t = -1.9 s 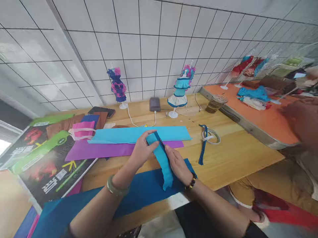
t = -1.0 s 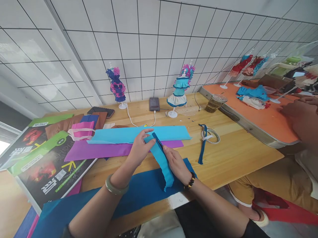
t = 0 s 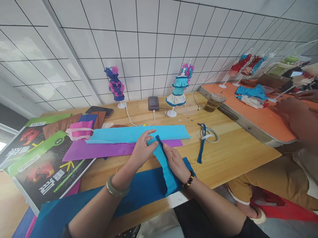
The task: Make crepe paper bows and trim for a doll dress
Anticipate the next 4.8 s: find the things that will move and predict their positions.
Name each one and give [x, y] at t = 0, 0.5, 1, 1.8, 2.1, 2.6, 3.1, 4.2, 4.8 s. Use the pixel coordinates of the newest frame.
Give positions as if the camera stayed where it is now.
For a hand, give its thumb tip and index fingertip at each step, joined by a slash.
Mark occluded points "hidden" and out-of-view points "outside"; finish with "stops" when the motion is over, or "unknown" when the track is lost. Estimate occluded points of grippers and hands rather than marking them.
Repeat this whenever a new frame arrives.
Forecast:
light blue crepe strip with dark trim: [163, 162] [164, 164] [165, 166] [165, 166] [162, 161] [153, 164] [149, 169] [149, 169] [141, 153]
small thread snips: [161, 145] [161, 146] [162, 148] [165, 146] [172, 143] [169, 141] [169, 146] [171, 144] [205, 120]
left hand: [159, 142]/[157, 132] [157, 140]/[155, 129] [159, 143]/[158, 130] [158, 140]/[156, 129] [158, 136]/[156, 132] [160, 139]/[161, 139] [162, 143]/[160, 148] [163, 144]/[160, 150] [142, 128]/[147, 126]
right hand: [164, 144]/[163, 155] [164, 145]/[164, 156] [165, 145]/[162, 154] [167, 145]/[163, 153] [163, 148]/[165, 150] [166, 145]/[163, 150] [172, 143]/[167, 153] [174, 141]/[171, 151] [201, 124]/[205, 125]

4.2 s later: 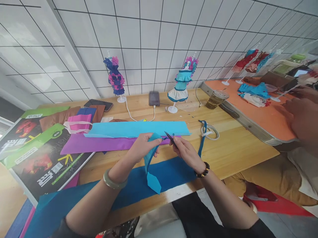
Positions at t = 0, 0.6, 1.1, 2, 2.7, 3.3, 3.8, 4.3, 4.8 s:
light blue crepe strip with dark trim: [149, 164] [141, 148] [143, 149] [156, 138] [161, 128] [155, 127] [155, 127] [152, 127] [151, 126]
small thread snips: [171, 139] [206, 117] [191, 114] hidden [190, 114] stops
left hand: [164, 140]/[160, 145] [143, 122]/[147, 121] [143, 122]/[148, 122] [166, 144]/[166, 136] [154, 145]/[148, 147] [139, 136]/[138, 138] [134, 135]/[135, 135] [130, 133]/[126, 129] [127, 132]/[123, 127]
right hand: [175, 137]/[171, 146] [203, 120]/[206, 122] [196, 117]/[193, 113] [174, 115]/[174, 105] [180, 116]/[178, 112] [177, 122]/[176, 116] stops

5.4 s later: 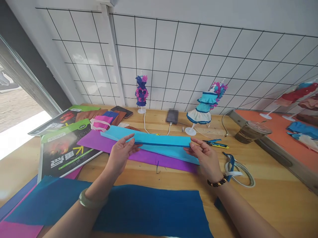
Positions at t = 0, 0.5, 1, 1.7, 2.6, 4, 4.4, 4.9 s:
light blue crepe strip with dark trim: [162, 140] [155, 146] [139, 159] [153, 160] [163, 169] [176, 177] [174, 174] [170, 161]
left hand: [135, 139]/[135, 134] [133, 139]/[134, 133] [132, 142]/[136, 135] [143, 148]/[147, 138] [138, 145]/[141, 137] [154, 157]/[153, 156] [154, 157]/[153, 158] [151, 153]/[150, 152]
right hand: [191, 144]/[191, 139] [194, 141]/[191, 140] [183, 151]/[178, 146] [169, 186]/[159, 164] [175, 186]/[162, 169] [178, 183]/[169, 174] [177, 179]/[170, 172] [177, 165]/[176, 162]

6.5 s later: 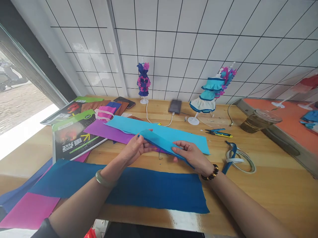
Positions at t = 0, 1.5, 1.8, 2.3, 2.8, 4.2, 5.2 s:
light blue crepe strip with dark trim: [165, 145] [158, 148] [156, 143] [154, 143] [155, 141] [133, 160] [130, 163]
left hand: [144, 134]/[155, 130] [148, 133]/[151, 135] [157, 144]/[158, 146] [150, 137]/[153, 141] [142, 132]/[143, 131] [137, 136]/[139, 132] [134, 128]/[135, 126]
right hand: [172, 147]/[171, 146] [167, 167]/[165, 164] [167, 166]/[166, 163] [168, 166]/[166, 161] [174, 159]/[170, 151] [173, 150]/[167, 147] [194, 133]/[196, 122]

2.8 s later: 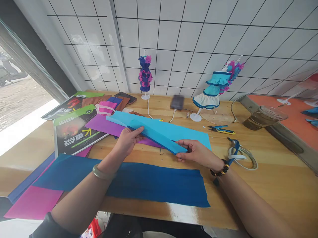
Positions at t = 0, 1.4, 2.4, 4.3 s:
light blue crepe strip with dark trim: [157, 137] [135, 155] [132, 158] [156, 174]
left hand: [144, 128]/[145, 127] [139, 131]/[141, 128] [136, 124]/[137, 121] [152, 134]/[151, 149]
right hand: [176, 155]/[172, 146] [175, 146]/[168, 142] [196, 129]/[199, 118] [177, 141]/[176, 134]

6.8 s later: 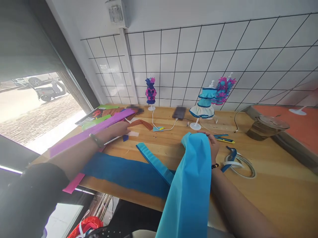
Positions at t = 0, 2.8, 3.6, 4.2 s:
large light blue crepe sheet: [191, 185] [194, 171] [186, 174] [184, 176]
small light blue scrap with purple trim: [158, 129] [152, 134] [154, 140] [156, 147]
right hand: [203, 136]/[199, 134] [200, 137]/[198, 135] [198, 138]/[195, 135] [195, 138]/[192, 136]

